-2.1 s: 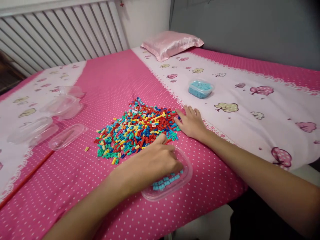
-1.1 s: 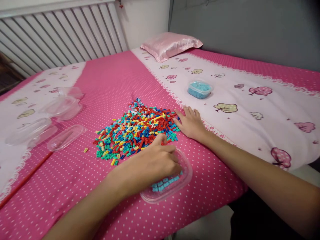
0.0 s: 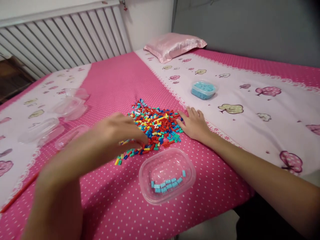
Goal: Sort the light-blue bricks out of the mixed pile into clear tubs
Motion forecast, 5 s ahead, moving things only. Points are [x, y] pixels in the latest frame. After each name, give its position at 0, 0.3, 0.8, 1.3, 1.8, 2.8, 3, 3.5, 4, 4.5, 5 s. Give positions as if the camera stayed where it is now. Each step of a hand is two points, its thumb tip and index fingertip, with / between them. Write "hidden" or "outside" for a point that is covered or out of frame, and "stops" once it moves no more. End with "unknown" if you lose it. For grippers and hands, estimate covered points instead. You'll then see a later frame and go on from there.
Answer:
left hand: [142, 142]/[140, 147] [106, 134]/[111, 132] [110, 130]/[113, 128] [108, 123]/[107, 123] [127, 131]/[128, 133] [171, 171]/[171, 176] [169, 170]/[169, 173] [176, 170]/[174, 174] [176, 170]/[173, 174] [176, 170]/[172, 174] [176, 172]/[173, 175]

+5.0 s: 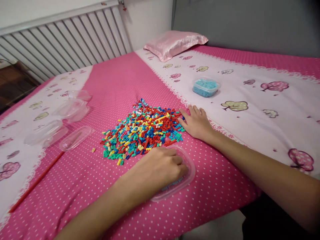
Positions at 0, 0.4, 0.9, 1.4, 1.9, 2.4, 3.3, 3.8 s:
left hand: [178, 172]/[175, 175] [180, 172]/[176, 175] [173, 178]/[173, 179] [166, 177]/[171, 182] [164, 177]/[170, 179] [165, 179]/[168, 182] [118, 130]/[121, 129] [125, 131]/[122, 128]

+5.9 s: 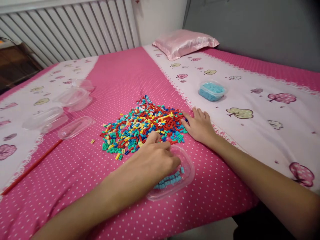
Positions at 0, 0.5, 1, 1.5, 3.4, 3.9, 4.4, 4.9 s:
left hand: [177, 167]/[168, 171] [167, 171]/[162, 174] [168, 166]/[159, 173] [168, 171]/[161, 175] [115, 122]/[121, 121] [121, 127]/[125, 128] [126, 129]/[127, 131] [124, 129]/[126, 131]

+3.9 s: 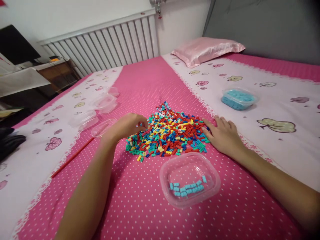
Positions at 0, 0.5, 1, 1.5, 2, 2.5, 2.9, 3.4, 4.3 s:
light-blue brick: hidden hidden hidden hidden [165, 147] [182, 175] hidden hidden hidden
left hand: [143, 129]/[147, 130] [148, 131]/[148, 133] [146, 131]/[147, 133] [148, 130]/[150, 131] [161, 138]/[163, 141] [184, 171]/[176, 172] [186, 170]/[178, 173] [192, 171]/[185, 176] [189, 179]/[181, 181]

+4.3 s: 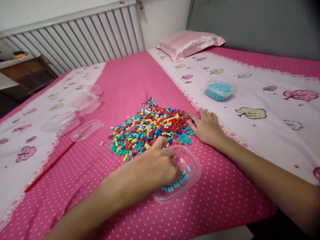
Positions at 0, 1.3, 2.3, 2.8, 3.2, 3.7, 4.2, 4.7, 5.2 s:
left hand: [174, 174]/[166, 178] [170, 170]/[162, 179] [150, 145]/[146, 148] [131, 120]/[133, 118] [133, 125]/[136, 124] [130, 122]/[132, 122] [145, 123]/[144, 117] [127, 126]/[130, 127] [128, 128]/[132, 127]
right hand: [189, 121]/[189, 112] [188, 121]/[189, 113] [189, 121]/[189, 113] [189, 122]/[187, 115] [189, 120]/[185, 117] [165, 107]/[164, 108] [152, 119]/[156, 121] [158, 110]/[157, 113] [154, 118]/[152, 121]

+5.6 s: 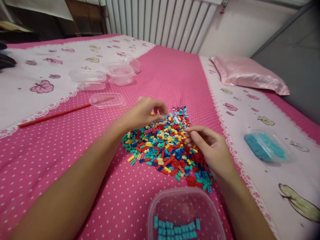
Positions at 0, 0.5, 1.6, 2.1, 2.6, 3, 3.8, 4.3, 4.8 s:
light-blue brick: [166, 117] hidden [188, 128] [190, 138] [189, 140] [189, 140] [193, 144] [196, 147] hidden
light-blue brick: hidden hidden [189, 147] [190, 146] [192, 145] [192, 146] [198, 147] [201, 147] hidden
left hand: [161, 117]/[162, 116] [172, 122]/[177, 110] [187, 131]/[191, 130] [190, 141]/[194, 138] [188, 134]/[203, 137] [184, 132]/[184, 132] [156, 119]/[159, 119] [197, 135]/[199, 133] [194, 117]/[193, 112]
right hand: [189, 133]/[185, 133] [195, 130]/[189, 132] [201, 127]/[182, 123] [201, 126]/[187, 121] [201, 127]/[194, 119] [199, 128]/[184, 121] [209, 130]/[216, 124] [197, 133]/[198, 126] [229, 127]/[241, 126]

